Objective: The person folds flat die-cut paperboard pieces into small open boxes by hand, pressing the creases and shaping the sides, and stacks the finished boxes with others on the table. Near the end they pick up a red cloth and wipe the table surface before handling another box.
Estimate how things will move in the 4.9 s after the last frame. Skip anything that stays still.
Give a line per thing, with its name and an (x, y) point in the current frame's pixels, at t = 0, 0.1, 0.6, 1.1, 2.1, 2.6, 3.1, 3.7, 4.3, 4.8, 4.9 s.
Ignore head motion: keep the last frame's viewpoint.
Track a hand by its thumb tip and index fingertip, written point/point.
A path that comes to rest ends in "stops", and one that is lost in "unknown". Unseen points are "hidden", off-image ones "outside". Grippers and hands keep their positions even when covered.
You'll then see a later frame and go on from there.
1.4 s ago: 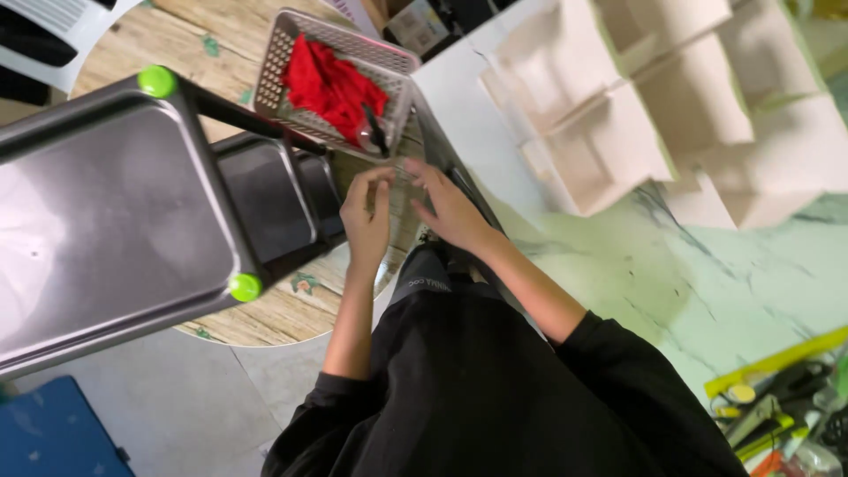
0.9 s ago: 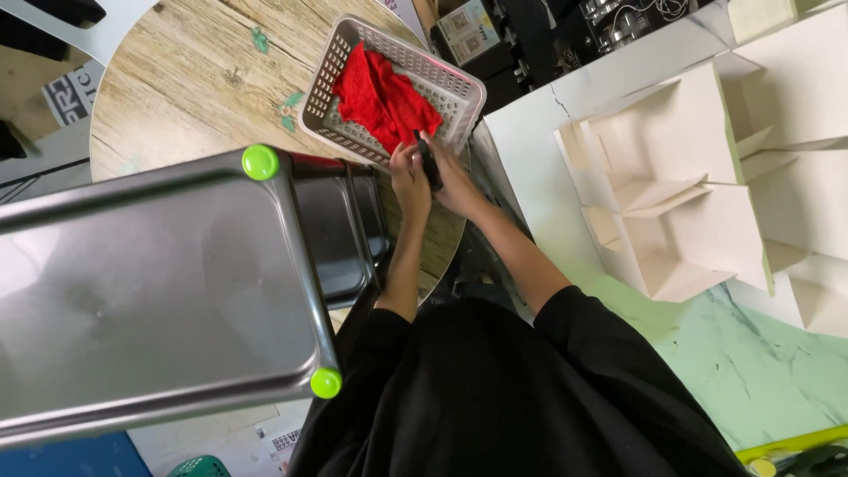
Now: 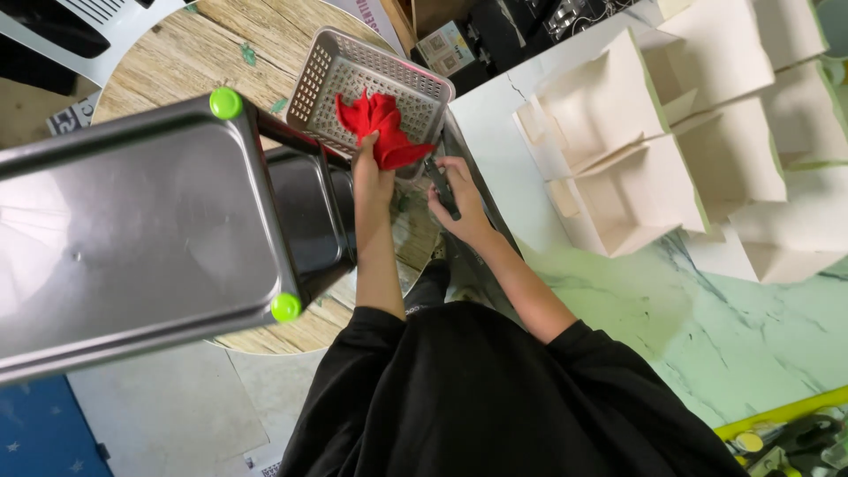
red cloth: (382, 130) (403, 140) (511, 240) (636, 256) (605, 256) (590, 245) (575, 224) (448, 146) (420, 142) (429, 149) (430, 149)
clear spray bottle with black trigger: (443, 195) (454, 199) (541, 279) (599, 330) (615, 331) (625, 326) (597, 292) (493, 200) (422, 99) stops
left hand: (372, 133)/(377, 123) (379, 129)/(386, 121) (513, 159)/(515, 145) (604, 173)/(630, 169) (567, 203)/(583, 185) (556, 198)/(555, 197) (524, 185)/(528, 172) (426, 149)/(432, 130) (412, 166)/(412, 148) (418, 165)/(427, 158) (418, 167)/(427, 157)
right hand: (430, 193)/(434, 175) (443, 198)/(446, 170) (526, 264)/(522, 250) (578, 313)/(574, 295) (590, 312)/(586, 301) (606, 312)/(597, 295) (580, 283)/(576, 265) (480, 200)/(476, 188) (409, 112)/(423, 62) (421, 119)/(439, 67) (423, 122)/(441, 66)

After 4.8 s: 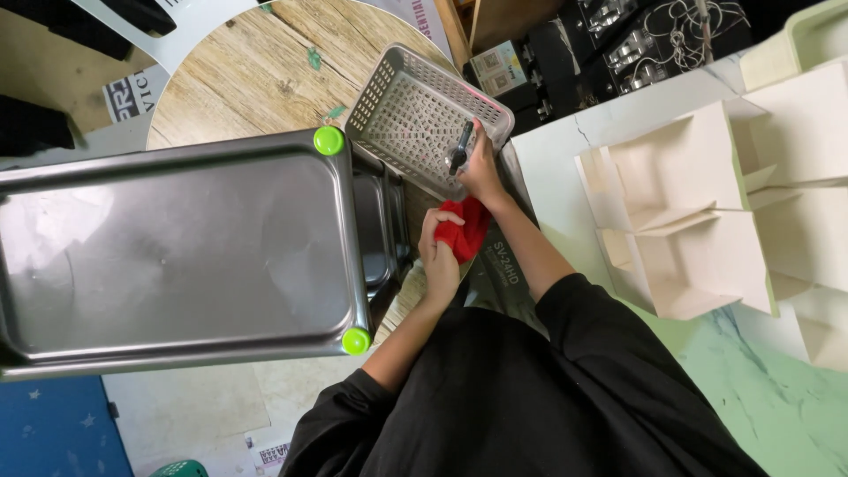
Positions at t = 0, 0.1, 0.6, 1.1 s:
red cloth: (464, 229) (465, 232) (515, 271) (747, 422)
clear spray bottle with black trigger: (458, 154) (457, 151) (491, 109) (491, 109)
left hand: (447, 230)/(458, 224) (447, 234)/(459, 225) (510, 253)/(518, 261) (733, 409)/(785, 427)
right hand: (452, 164)/(478, 118) (454, 169)/(481, 120) (522, 286)/(517, 240) (772, 424)/(781, 400)

